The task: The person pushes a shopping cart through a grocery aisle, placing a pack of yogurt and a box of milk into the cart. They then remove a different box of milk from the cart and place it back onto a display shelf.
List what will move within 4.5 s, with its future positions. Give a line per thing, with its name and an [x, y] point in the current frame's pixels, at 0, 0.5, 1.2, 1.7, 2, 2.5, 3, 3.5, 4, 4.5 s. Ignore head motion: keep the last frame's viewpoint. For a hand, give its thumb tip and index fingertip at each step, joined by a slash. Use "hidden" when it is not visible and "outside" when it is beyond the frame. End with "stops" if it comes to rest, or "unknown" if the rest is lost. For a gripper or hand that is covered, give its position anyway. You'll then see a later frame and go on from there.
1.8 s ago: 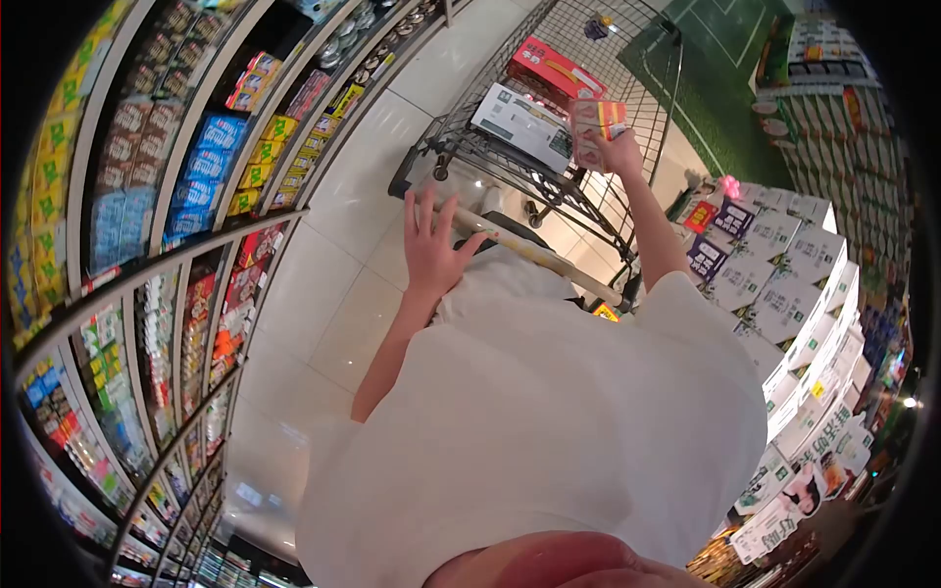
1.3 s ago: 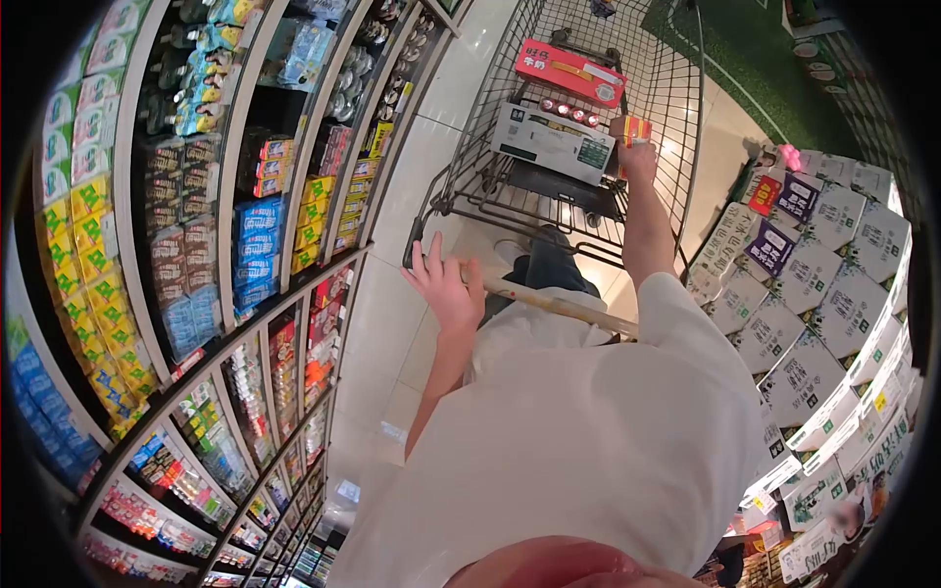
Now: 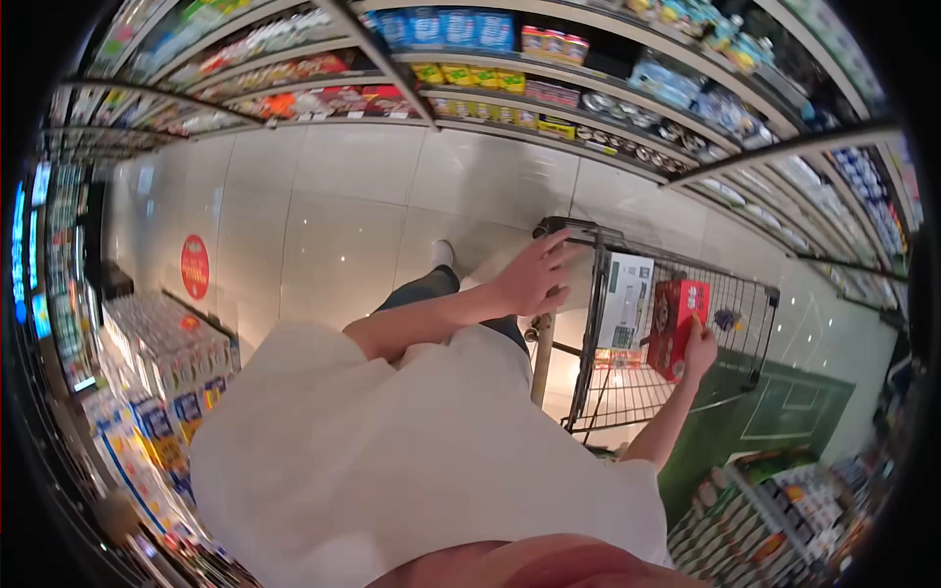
red milk box: [679, 326] [637, 297] [365, 143] [342, 117] [346, 132] [354, 122] [371, 93] [382, 94] [386, 97] [381, 91]
left hand: [563, 288]/[560, 280] [543, 279]/[552, 254] [306, 336]/[309, 343] [272, 186]/[290, 193] [280, 122]/[305, 130] [292, 90]/[306, 101] [306, 61]/[322, 72] [320, 59]/[332, 63] [335, 62]/[344, 64] [323, 59]/[332, 61]
right hand: [695, 317]/[697, 335] [678, 310]/[669, 361] [310, 129]/[322, 134] [295, 110]/[308, 107] [292, 110]/[303, 110] [301, 110]/[312, 111] [314, 81]/[322, 82] [333, 77]/[341, 77] [337, 68]/[345, 66] [342, 65]/[351, 53]

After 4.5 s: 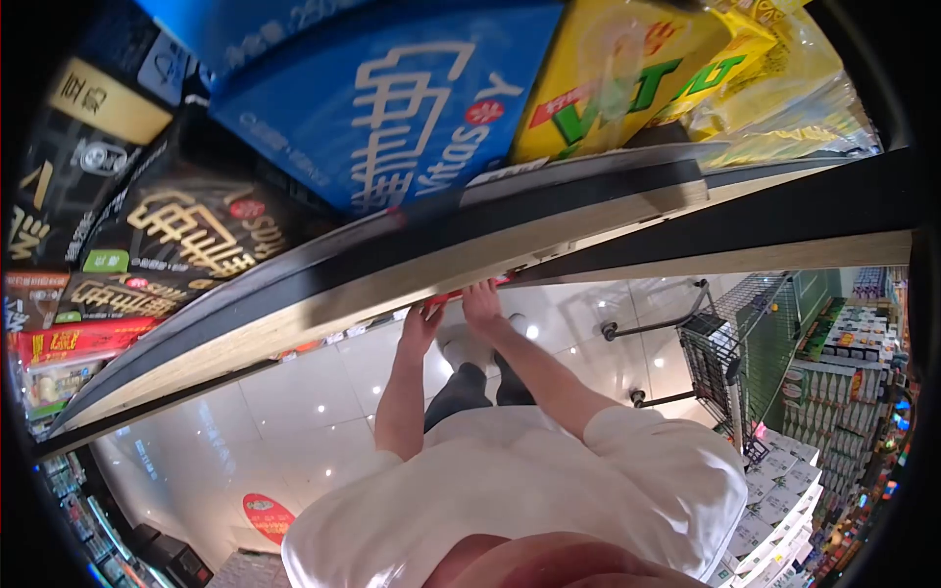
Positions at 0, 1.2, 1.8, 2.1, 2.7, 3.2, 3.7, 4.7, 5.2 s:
wire shopping cart: [735, 341] [735, 341] [735, 341] [737, 340] [738, 329] [725, 354] [703, 383] [676, 433] [690, 431]
red pack of small yogurt bottles: hidden hidden hidden hidden hidden hidden hidden [703, 450] [650, 390]
left hand: [418, 297]/[424, 291] [384, 417]/[375, 409] [515, 434]/[509, 424] [528, 452]/[522, 443] [499, 495]/[492, 484] [471, 514]/[464, 506] [468, 516]/[460, 505] [628, 479]/[632, 468] [628, 478]/[631, 467]
right hand: [467, 301]/[464, 280] [529, 372]/[537, 349] [707, 432]/[724, 413] [719, 424]/[739, 410] [723, 415]/[731, 412] [693, 443]/[702, 440] [655, 488]/[658, 488] [705, 466]/[707, 458] [661, 400]/[661, 398]

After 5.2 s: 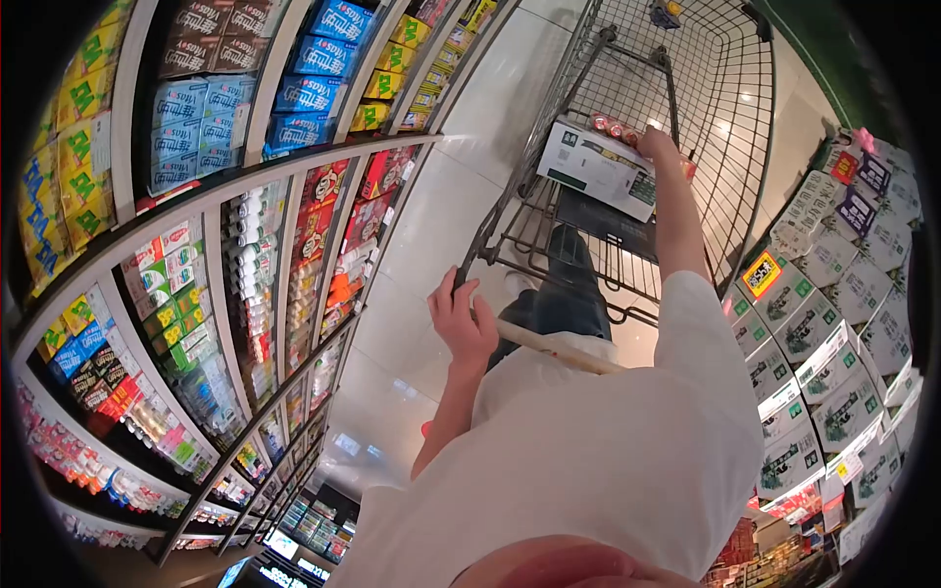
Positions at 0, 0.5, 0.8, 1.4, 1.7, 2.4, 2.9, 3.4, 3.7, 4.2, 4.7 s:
wire shopping cart: [640, 169] [634, 151] [628, 166] [540, 180] [540, 180] [520, 186] [533, 183] stops
red pack of small yogurt bottles: [617, 132] [631, 119] [632, 85] [329, 373] [307, 364] [253, 365] [257, 357] [258, 355] [257, 354] [258, 357] [265, 348]
left hand: [477, 297]/[477, 280] [473, 287]/[471, 271] [478, 278]/[472, 262] [336, 375]/[301, 352] [314, 374]/[302, 361] [259, 365]/[248, 362] [254, 361]/[247, 357] [253, 356]/[249, 352] [254, 356]/[250, 352] [258, 360]/[251, 363] [269, 359]/[270, 357]
right hand: [642, 138]/[647, 134] [642, 117]/[649, 115] [673, 94]/[667, 99] [321, 375]/[317, 358] [306, 371]/[295, 355] [442, 294]/[434, 265] [450, 287]/[441, 261] [449, 285]/[445, 261] stops

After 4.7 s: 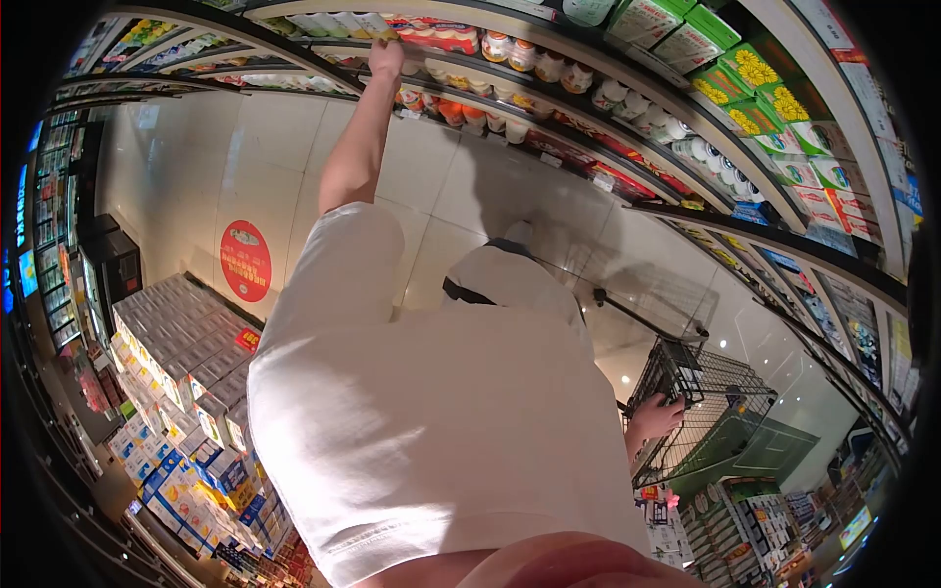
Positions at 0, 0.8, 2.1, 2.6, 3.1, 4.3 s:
wire shopping cart: [698, 404] [701, 407] [700, 457] [707, 455] [714, 454] [715, 449]
left hand: [392, 42]/[384, 37] [408, 27]/[407, 23] [694, 393]/[711, 377] [694, 387]/[713, 377] [700, 387]/[717, 377] [680, 391]/[699, 379]
right hand: [665, 395]/[684, 397] [664, 396]/[684, 398] [644, 452]/[654, 443] [644, 451]/[643, 440] [647, 447]/[643, 434] [651, 408]/[652, 425]

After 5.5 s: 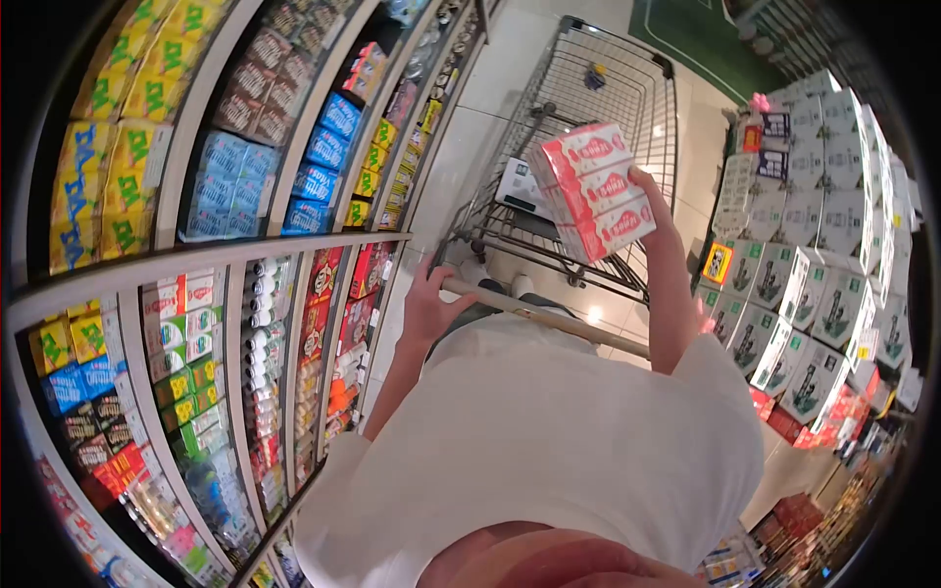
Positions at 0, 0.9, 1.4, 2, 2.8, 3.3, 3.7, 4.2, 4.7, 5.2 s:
wire shopping cart: [581, 162] [571, 71] [599, 18] outside outside outside outside outside outside outside
red and yellow drink carton multipack: [594, 191] [565, 101] [573, 51] outside [398, 8] [393, 11] [395, 7] [392, 15] [393, 33] [392, 32]
left hand: [470, 298]/[452, 272] [489, 185]/[465, 168] [498, 80]/[488, 81] outside [408, 17]/[378, 19] [398, 12]/[377, 18] [397, 3]/[380, 12] [391, 17]/[377, 23] [385, 38]/[370, 40] [383, 35]/[372, 36]
right hand: [633, 167]/[612, 166] [576, 110]/[574, 78] [590, 67]/[583, 40] outside [564, 68]/[564, 55] [567, 71]/[566, 58] [573, 75]/[573, 61] [580, 79]/[581, 68] [576, 69]/[578, 62] [575, 65]/[575, 57]

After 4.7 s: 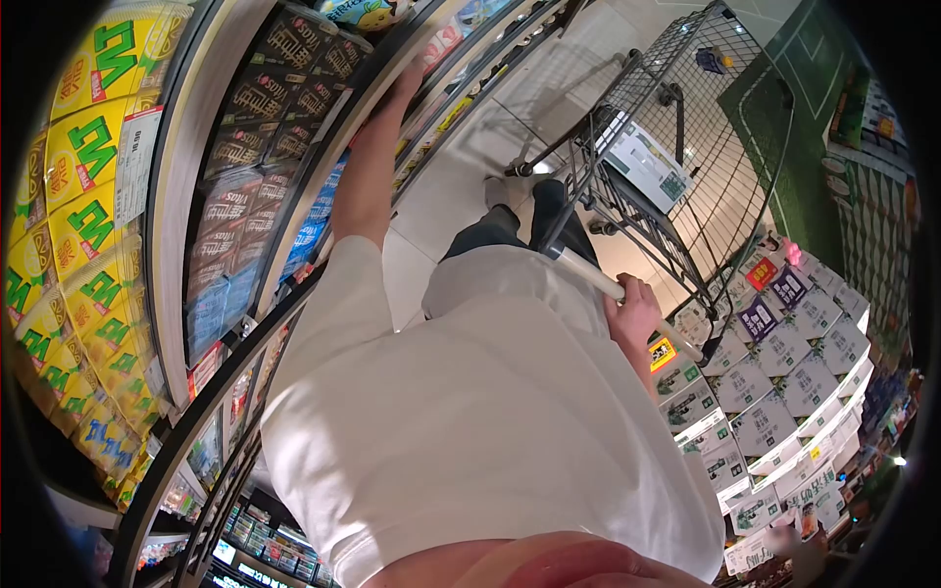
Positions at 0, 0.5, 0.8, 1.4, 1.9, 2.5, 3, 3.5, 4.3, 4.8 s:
wire shopping cart: [676, 159] [672, 161] [672, 164] [662, 164] [675, 164] [685, 162] [669, 117] [675, 112] [711, 81] [684, 54]
left hand: [428, 50]/[408, 38] [425, 50]/[410, 40] [434, 47]/[413, 38] [434, 60]/[408, 41] [472, 92]/[453, 68] [560, 168]/[556, 160] [519, 141]/[496, 139] [532, 163]/[505, 167] [544, 167]/[521, 177] [569, 158]/[545, 169]
right hand: [611, 291]/[620, 279] [612, 290]/[621, 279] [612, 288]/[621, 277] [612, 269]/[621, 258] [616, 242]/[628, 235] [601, 248]/[618, 215] [726, 304]/[732, 285] [736, 300]/[740, 282] [770, 120]/[765, 99] [741, 49]/[735, 29]

